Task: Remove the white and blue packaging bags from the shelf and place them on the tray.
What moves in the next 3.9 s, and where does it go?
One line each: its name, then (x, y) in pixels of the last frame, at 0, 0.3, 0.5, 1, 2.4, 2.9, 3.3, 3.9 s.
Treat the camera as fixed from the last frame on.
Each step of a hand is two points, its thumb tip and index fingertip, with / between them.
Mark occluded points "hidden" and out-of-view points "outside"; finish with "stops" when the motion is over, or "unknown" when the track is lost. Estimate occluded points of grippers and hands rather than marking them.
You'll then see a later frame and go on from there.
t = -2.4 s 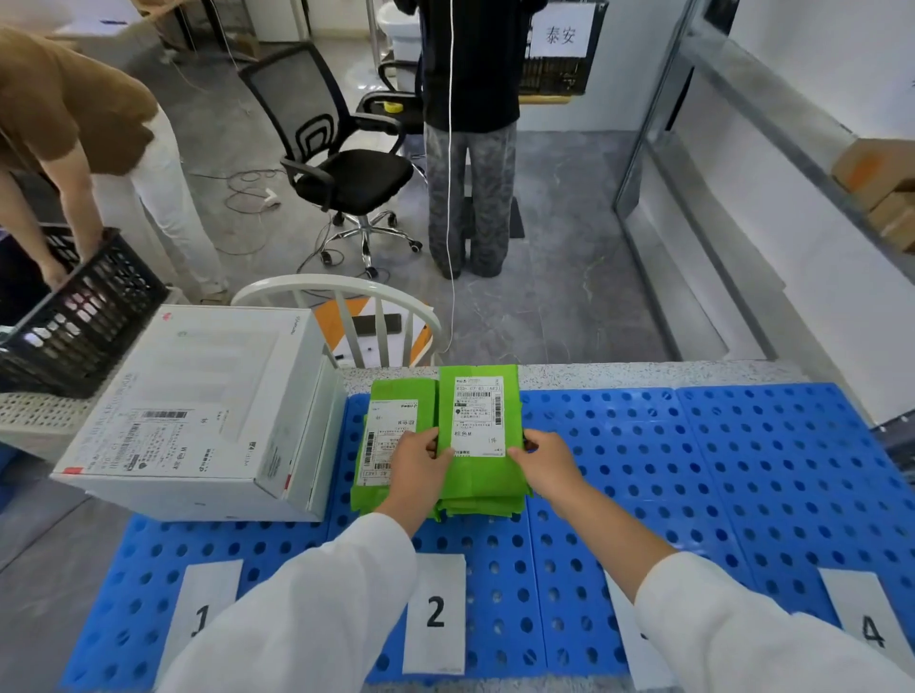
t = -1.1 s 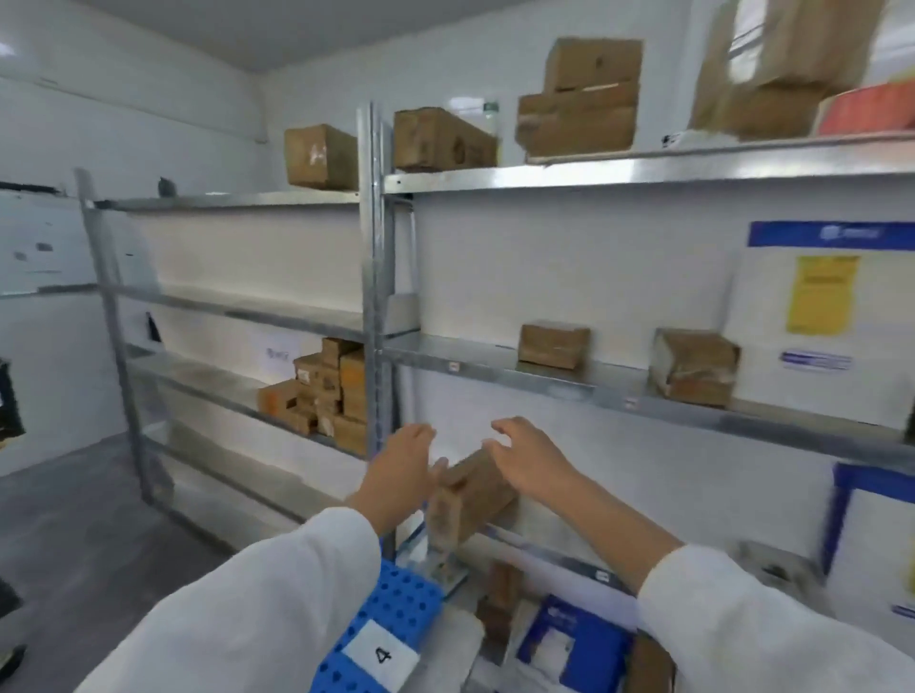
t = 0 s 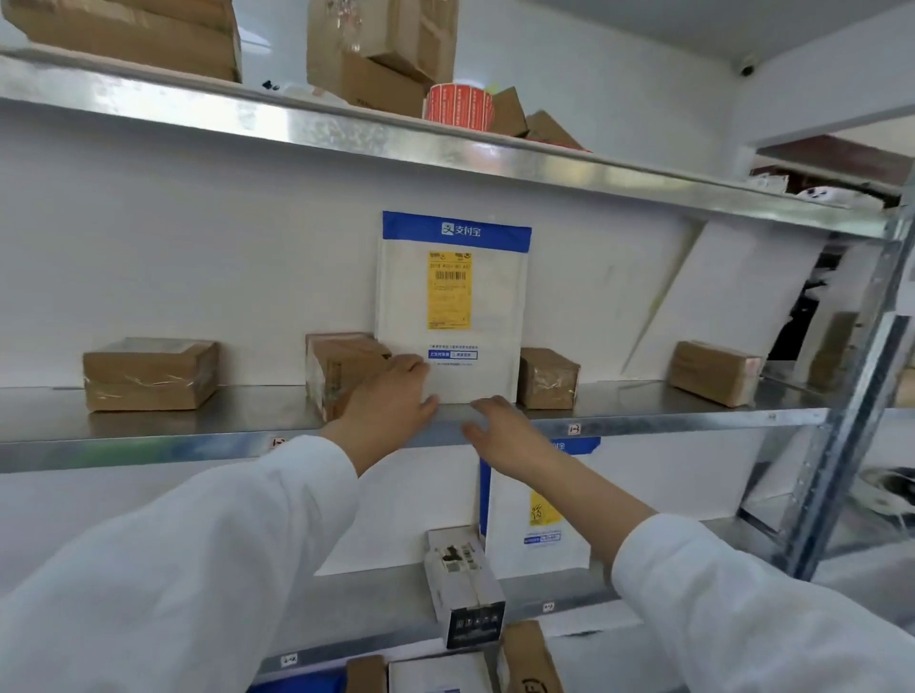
white and blue envelope with yellow label: (452, 310) (452, 310) (452, 310) (452, 311) (479, 291) (485, 295) (482, 360) (328, 631)
left hand: (434, 388)/(426, 359) (431, 357)/(421, 334) (426, 338)/(418, 313) (402, 320)/(377, 286) (417, 294)/(426, 299) (414, 291)/(424, 296) (389, 360)/(404, 386) outside
right hand: (463, 421)/(471, 401) (482, 379)/(494, 358) (490, 358)/(500, 342) (489, 338)/(521, 296) (524, 318)/(528, 304) (537, 321)/(541, 309) (543, 386)/(544, 365) (438, 595)/(424, 574)

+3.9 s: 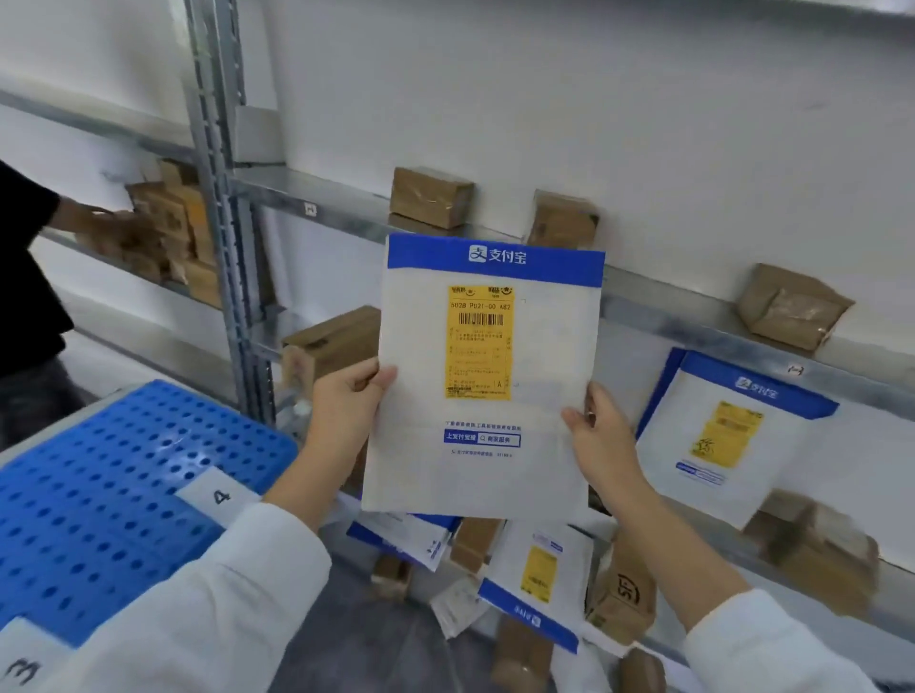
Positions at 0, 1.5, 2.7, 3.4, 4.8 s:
white and blue envelope with yellow label: (485, 376) (87, 566) outside outside outside
left hand: (394, 365)/(402, 361) outside outside outside (108, 399)/(91, 392)
right hand: (568, 406)/(563, 387) (192, 493)/(183, 454) (2, 470)/(2, 440) outside/(6, 480) (149, 411)/(159, 387)

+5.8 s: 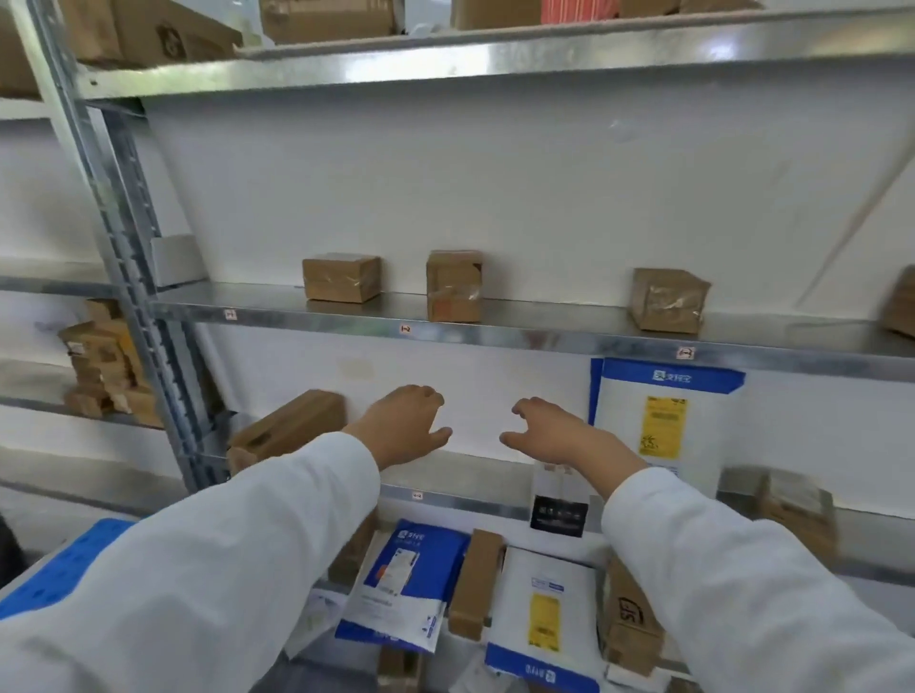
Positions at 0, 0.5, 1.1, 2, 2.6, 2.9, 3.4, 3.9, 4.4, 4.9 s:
white and blue envelopes with scribbled yellow label: (662, 432) (662, 432) (662, 432) (656, 445) (657, 449) (666, 452) (685, 474) (653, 522) (479, 536) (175, 627)
left hand: (454, 422)/(445, 393) (603, 424)/(592, 399) (621, 434)/(606, 425) (607, 431)/(598, 429) (602, 434)/(600, 442) (610, 443)/(603, 454) (629, 465)/(625, 481) (591, 526)/(596, 531) (407, 569)/(407, 574) outside
right hand: (501, 432)/(513, 404) (646, 435)/(660, 414) (695, 448)/(709, 441) (704, 439)/(721, 438) (711, 447)/(715, 451) (726, 442)/(726, 454) (763, 468)/(754, 476) (741, 512)/(733, 524) (557, 501)/(547, 510) (266, 549)/(268, 567)

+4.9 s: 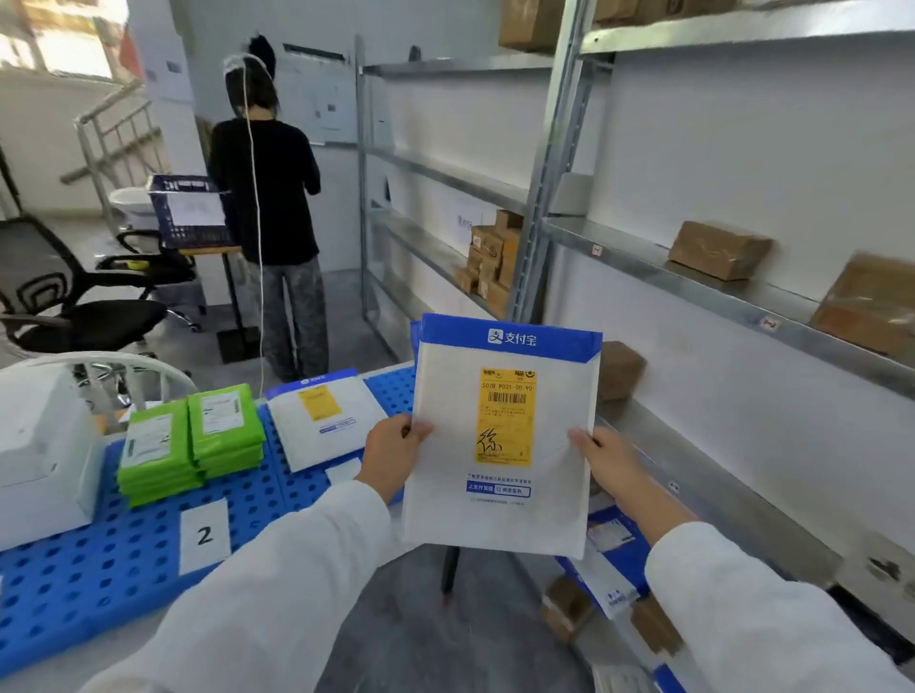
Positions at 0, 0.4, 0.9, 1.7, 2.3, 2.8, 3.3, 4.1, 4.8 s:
white and blue envelopes with scribbled yellow label: (502, 433) (426, 407) (404, 360) (369, 359) (338, 375) (331, 394) (331, 408) stops
left hand: (429, 420)/(425, 439) (357, 405)/(347, 432) (345, 361)/(350, 376) (318, 359)/(318, 376) (290, 375)/(292, 389) (285, 393)/(286, 403) (288, 402)/(275, 409) (441, 352)/(435, 344) (561, 412)/(557, 404)
right hand: (573, 425)/(566, 438) (486, 390)/(483, 403) (452, 337)/(451, 352) (410, 335)/(410, 345) (372, 347)/(375, 358) (366, 370)/(370, 378) (374, 387)/(373, 388) (456, 354)/(466, 352) (584, 434)/(593, 429)

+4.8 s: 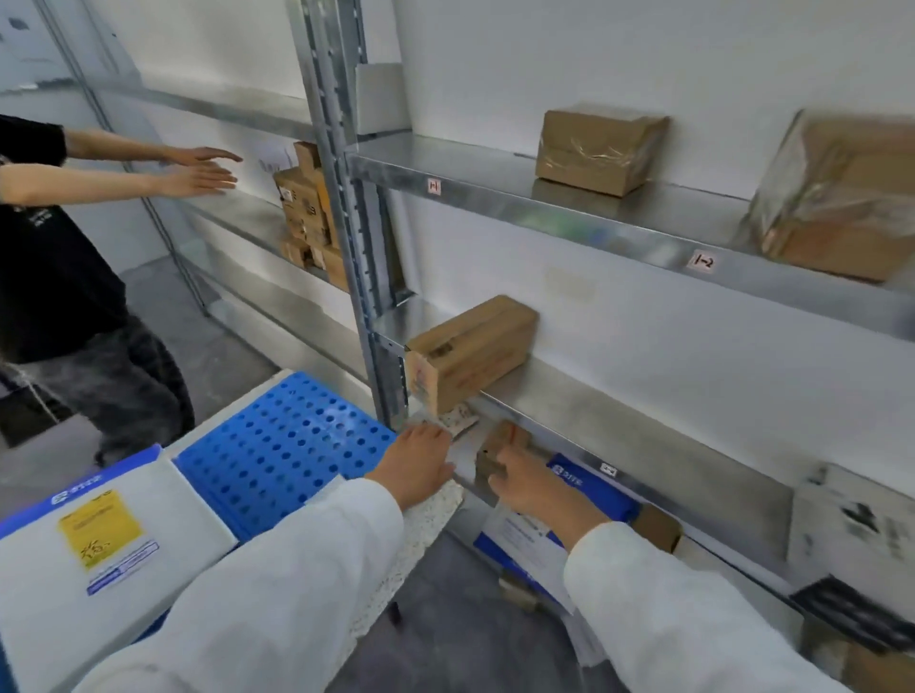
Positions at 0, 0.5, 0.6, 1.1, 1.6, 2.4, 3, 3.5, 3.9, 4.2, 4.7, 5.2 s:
blue and white mailer bags with white label: (550, 522) (550, 522) (550, 522) (550, 522) (557, 531) (550, 535) (548, 539) (534, 542) (541, 580) (567, 601) (489, 623) (179, 641)
left hand: (453, 454)/(446, 437) (549, 475)/(545, 464) (551, 475)/(546, 465) (546, 502)/(544, 490) (526, 511)/(518, 508) (512, 516)/(507, 522) (512, 538)/(516, 541) (483, 533)/(488, 536) (476, 579)/(484, 564) (504, 618)/(505, 584) (406, 626)/(411, 607) outside/(58, 684)
right hand: (493, 473)/(503, 453) (595, 497)/(603, 499) (603, 501)/(611, 508) (589, 528)/(598, 523) (585, 540)/(610, 542) (572, 537)/(597, 530) (565, 544)/(586, 576) (568, 550)/(562, 581) (583, 578)/(592, 601) (620, 602)/(624, 620) (562, 601)/(576, 597) (300, 575)/(323, 561)

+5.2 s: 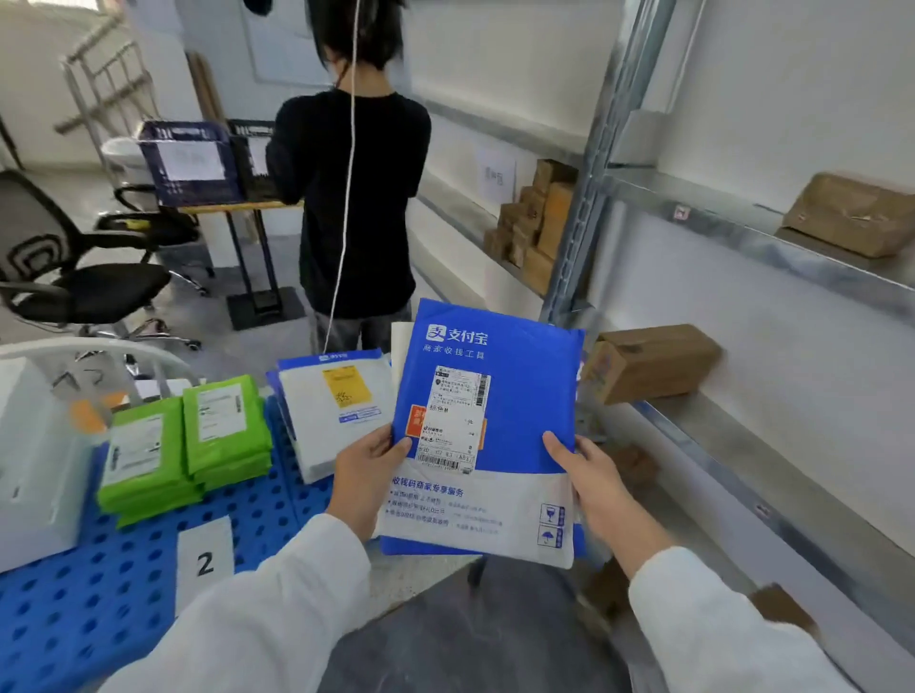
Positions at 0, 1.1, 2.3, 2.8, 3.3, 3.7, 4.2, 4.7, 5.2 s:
blue and white mailer bags with white label: (482, 432) (364, 360) (349, 388) (353, 387) (353, 387) (353, 387) (353, 387) hidden hidden
left hand: (412, 438)/(414, 425) (319, 376)/(317, 366) (308, 407)/(297, 406) (332, 349)/(321, 342) (396, 315)/(388, 300) (518, 344)/(510, 323) (709, 467)/(710, 444) (896, 656)/(890, 617) outside
right hand: (542, 435)/(546, 439) (399, 349)/(401, 356) (380, 377)/(385, 376) (387, 349)/(391, 350) (437, 325)/(440, 309) (557, 370)/(567, 355) (747, 515)/(764, 489) outside outside

